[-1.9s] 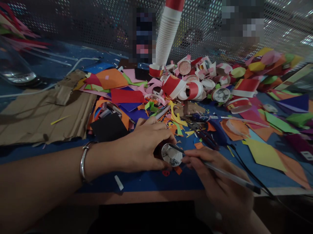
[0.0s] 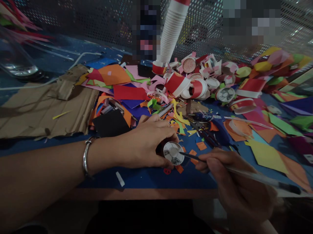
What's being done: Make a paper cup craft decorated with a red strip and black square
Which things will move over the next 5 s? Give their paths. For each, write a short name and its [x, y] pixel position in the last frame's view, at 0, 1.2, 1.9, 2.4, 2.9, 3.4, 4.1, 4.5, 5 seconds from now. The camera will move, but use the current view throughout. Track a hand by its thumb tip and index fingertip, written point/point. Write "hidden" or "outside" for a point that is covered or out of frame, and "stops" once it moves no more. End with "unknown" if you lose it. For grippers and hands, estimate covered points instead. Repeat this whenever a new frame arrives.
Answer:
clear pen with black tip: [238, 172] [229, 179] [227, 184] [227, 186] [227, 188] [226, 186] [222, 182] [220, 182] [218, 182]
right hand: [208, 159]/[201, 163] [201, 163]/[195, 161] [202, 166]/[194, 163] [204, 165]/[195, 165] [203, 163]/[195, 163] [202, 162]/[193, 162] [200, 163]/[191, 161] [197, 164]/[190, 161] [196, 164]/[186, 161]

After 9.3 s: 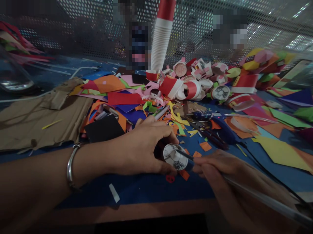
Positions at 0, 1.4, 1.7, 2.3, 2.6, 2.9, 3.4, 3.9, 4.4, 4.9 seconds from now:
clear pen with black tip: [240, 187] [231, 181] [232, 181] [239, 185] [237, 183] [239, 185] [249, 190] [248, 188] [237, 182] [245, 188]
right hand: [207, 167]/[195, 164] [203, 162]/[193, 160] [202, 163]/[192, 160] [207, 164]/[195, 162] [205, 164]/[194, 163] [207, 165]/[195, 164] [215, 171]/[203, 171] [211, 167]/[201, 166] [208, 164]/[198, 164] [208, 165]/[198, 166]

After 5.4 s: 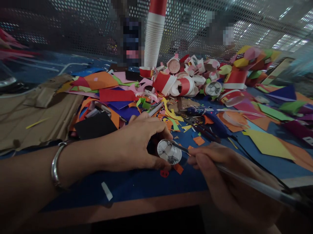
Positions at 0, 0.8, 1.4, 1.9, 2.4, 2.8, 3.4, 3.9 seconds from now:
clear pen with black tip: [233, 174] [225, 172] [224, 173] [226, 175] [231, 178] [233, 180] [231, 181] [237, 187]
right hand: [200, 157]/[191, 159] [196, 155]/[188, 156] [194, 155]/[185, 155] [197, 157]/[187, 159] [200, 158]/[189, 158] [201, 161]/[191, 160] [197, 161]/[188, 162] [205, 162]/[194, 164]

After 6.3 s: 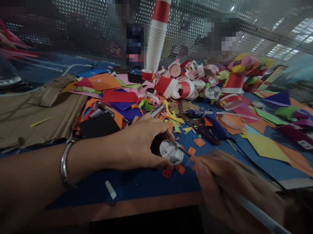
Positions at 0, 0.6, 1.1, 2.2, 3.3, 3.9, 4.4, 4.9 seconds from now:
clear pen with black tip: [232, 192] [230, 188] [230, 186] [225, 183] [224, 182] [222, 178] [232, 180] [250, 173]
right hand: [199, 165]/[189, 165] [199, 165]/[190, 162] [201, 163]/[190, 163] [196, 159]/[189, 158] [198, 161]/[186, 159] [202, 168]/[191, 161] [205, 167]/[197, 163] [213, 160]/[206, 161]

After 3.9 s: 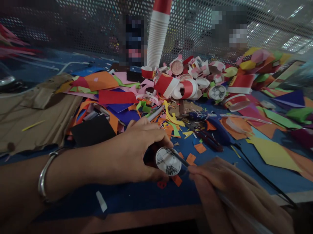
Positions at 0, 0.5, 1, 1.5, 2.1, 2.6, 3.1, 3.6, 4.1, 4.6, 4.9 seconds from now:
clear pen with black tip: [223, 198] [234, 202] [257, 199] [246, 202] [243, 199] [232, 196] [240, 203] [250, 200] [239, 195] [231, 200] [242, 205]
right hand: [200, 181]/[189, 174] [204, 182]/[195, 178] [213, 176]/[205, 178] [207, 179]/[199, 182] [203, 174]/[195, 174] [199, 175]/[187, 173] [204, 178]/[193, 182] [210, 178]/[200, 180] [201, 173]/[190, 173] [200, 176]/[186, 175] [207, 181]/[195, 184]

